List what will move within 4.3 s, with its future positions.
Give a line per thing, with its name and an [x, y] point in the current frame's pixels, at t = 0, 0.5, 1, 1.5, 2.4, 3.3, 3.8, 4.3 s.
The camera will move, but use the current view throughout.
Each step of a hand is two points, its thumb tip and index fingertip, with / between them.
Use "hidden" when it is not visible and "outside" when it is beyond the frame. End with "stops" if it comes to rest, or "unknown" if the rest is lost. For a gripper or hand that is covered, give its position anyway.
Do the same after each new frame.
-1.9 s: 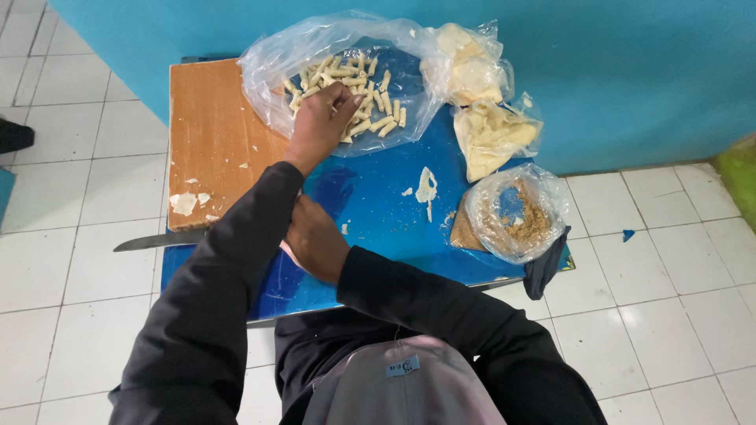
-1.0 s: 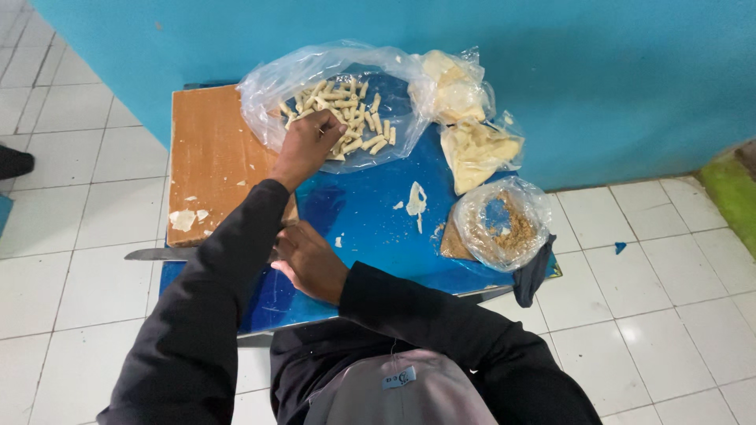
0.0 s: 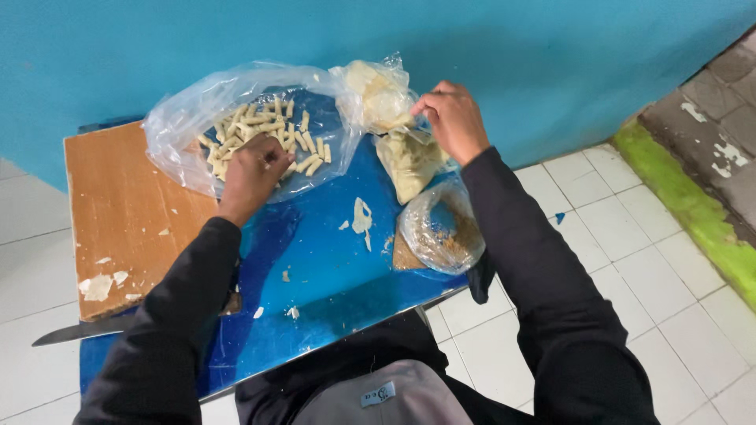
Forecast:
stack of pale yellow pastry wrappers: hidden hidden hidden hidden [363, 119] [275, 218] [262, 205] [271, 203]
thin pastry wrapper: hidden hidden hidden hidden hidden [311, 199] [299, 232] [290, 241]
left hand: [291, 160]/[279, 162] [286, 154]/[283, 148] [299, 154]/[297, 150] [321, 155]/[320, 152] [358, 134]/[356, 136] [284, 225]/[282, 211] [260, 221]/[266, 202] [276, 219]/[277, 205]
right hand: [430, 113]/[420, 117] [396, 116]/[399, 103] [391, 106]/[392, 97] [403, 90]/[404, 90] [384, 133]/[379, 118] [328, 198]/[325, 198] [311, 247]/[302, 238] [285, 219]/[283, 209]

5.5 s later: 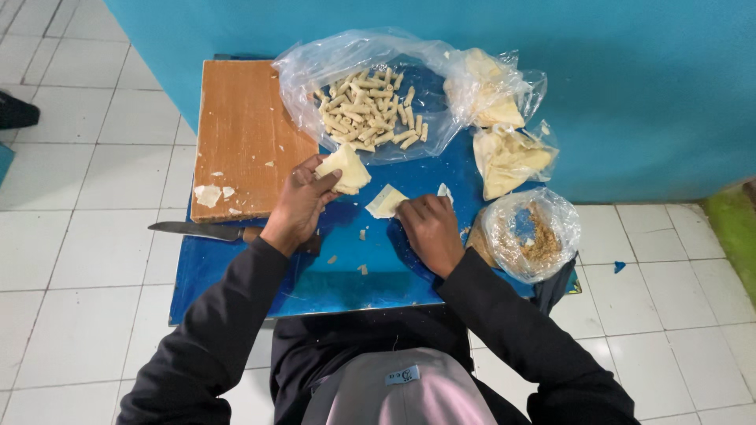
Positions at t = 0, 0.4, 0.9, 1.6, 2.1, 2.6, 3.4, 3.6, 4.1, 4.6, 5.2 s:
stack of pale yellow pastry wrappers: [345, 169] [350, 172] [363, 177] [366, 187] [374, 194] [361, 210] [348, 203] [352, 205] [361, 222] [337, 212] [349, 194]
torn thin pastry wrapper: hidden hidden hidden [399, 177] [455, 190] stops
left hand: [340, 170]/[345, 159] [340, 173]/[350, 163] [360, 192]/[366, 174] [358, 193]/[363, 176] [364, 194]/[377, 182] [368, 209]/[366, 194] [340, 211]/[346, 187] [347, 218]/[350, 191] [365, 228]/[362, 203] [340, 221]/[335, 194] [348, 198]/[345, 179]
right hand: [400, 216]/[401, 209] [393, 223]/[390, 211] [367, 199]/[368, 178] [412, 173]/[412, 166] [388, 206]/[388, 196] [412, 192]/[411, 193] [397, 233]/[394, 225] [396, 229]/[392, 213] [389, 215]/[383, 215] [411, 222]/[406, 216] [403, 247]/[393, 230]

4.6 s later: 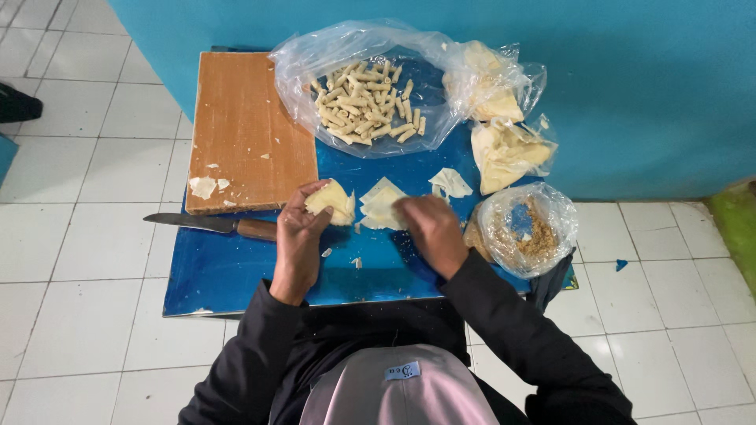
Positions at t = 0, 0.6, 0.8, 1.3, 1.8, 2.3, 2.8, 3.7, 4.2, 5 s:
stack of pale yellow pastry wrappers: [331, 202] [344, 184] [338, 179] [352, 177] [358, 174] [344, 177] stops
left hand: [333, 211]/[329, 183] [342, 189]/[340, 169] [333, 183]/[333, 163] [342, 174]/[344, 153] [345, 173]/[348, 148] [387, 246]/[382, 216] [389, 255]/[378, 223] stops
right hand: [406, 213]/[401, 206] [397, 237]/[387, 220] [502, 192]/[471, 171] [528, 157]/[517, 151] [540, 156]/[522, 147] [477, 192]/[442, 178] [422, 212]/[394, 192] [521, 157]/[499, 155] [545, 150]/[525, 145] [410, 223]/[374, 203]

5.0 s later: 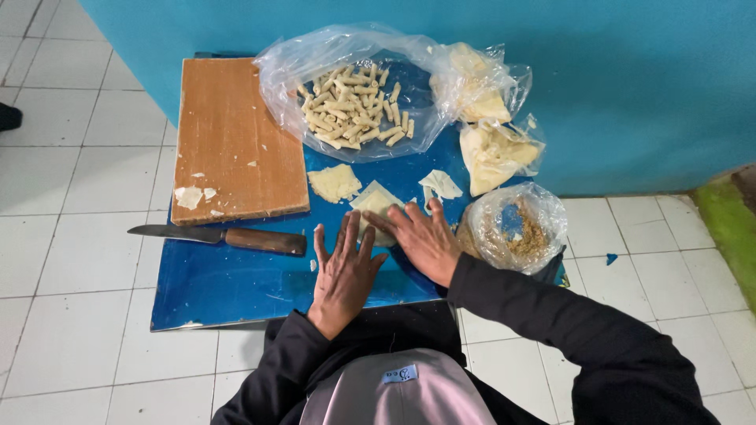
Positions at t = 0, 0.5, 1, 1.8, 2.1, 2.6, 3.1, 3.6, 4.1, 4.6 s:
left hand: [383, 257]/[370, 228] [382, 257]/[369, 230] [380, 258]/[369, 230] [378, 255]/[372, 229] [376, 243]/[373, 228] [378, 253]/[369, 227] [374, 247]/[361, 220] [363, 243]/[351, 234] [363, 238]/[357, 228] [374, 250]/[374, 225]
right hand: [401, 228]/[364, 209] [414, 192]/[375, 176] [568, 180]/[531, 153] [563, 196]/[531, 191] [551, 234]/[529, 222] [540, 223]/[556, 173] [551, 229]/[577, 184] [523, 231]/[525, 235] [375, 231]/[376, 229] [415, 251]/[385, 231]

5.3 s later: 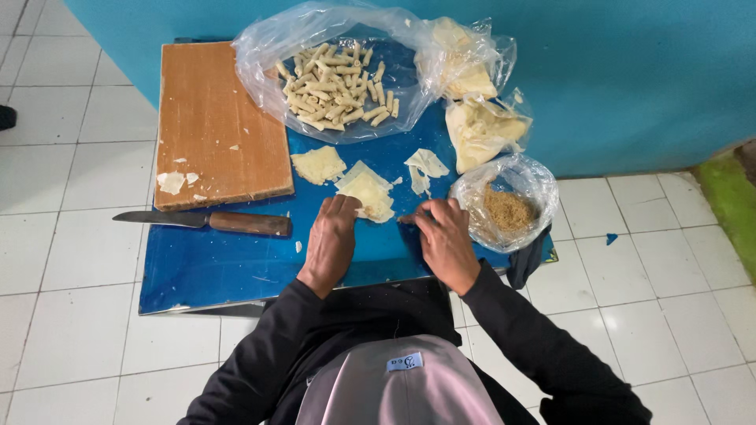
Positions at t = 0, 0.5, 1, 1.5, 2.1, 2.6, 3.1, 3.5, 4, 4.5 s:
left hand: [345, 219]/[357, 206] [348, 215]/[355, 207] [349, 215]/[356, 206] [349, 214]/[358, 206] [356, 205]/[360, 206] [361, 211]/[361, 201] [363, 199]/[360, 199] [359, 203]/[356, 201] [354, 200]/[357, 189] [360, 235]/[361, 208]
right hand: [426, 232]/[412, 221] [400, 228]/[391, 216] [399, 215]/[391, 204] [386, 226]/[378, 205] [375, 203]/[376, 204] [368, 210]/[371, 208] [369, 209]/[372, 204] [369, 204]/[373, 201] [389, 211]/[367, 195] [373, 189]/[362, 168]

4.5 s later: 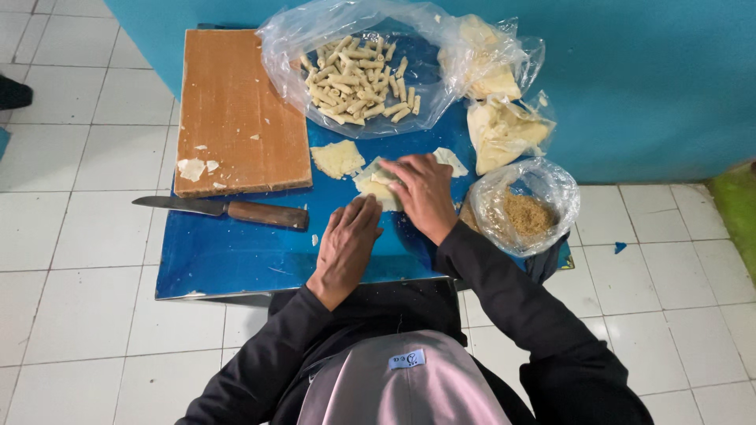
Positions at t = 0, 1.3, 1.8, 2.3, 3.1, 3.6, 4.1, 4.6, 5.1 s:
left hand: [376, 231]/[379, 204] [367, 201]/[363, 184] [377, 204]/[377, 183] [376, 207]/[384, 186] [382, 217]/[385, 196] [381, 190]/[381, 188] [382, 196]/[378, 190] [379, 192]/[377, 185] [371, 204]/[375, 189]
right hand: [391, 186]/[382, 164] [508, 189]/[511, 193] [398, 209]/[382, 196] [433, 214]/[412, 192] [405, 207]/[395, 196] [392, 189]/[395, 184] [385, 191]/[387, 188] [389, 191]/[391, 185] [396, 195]/[387, 179]

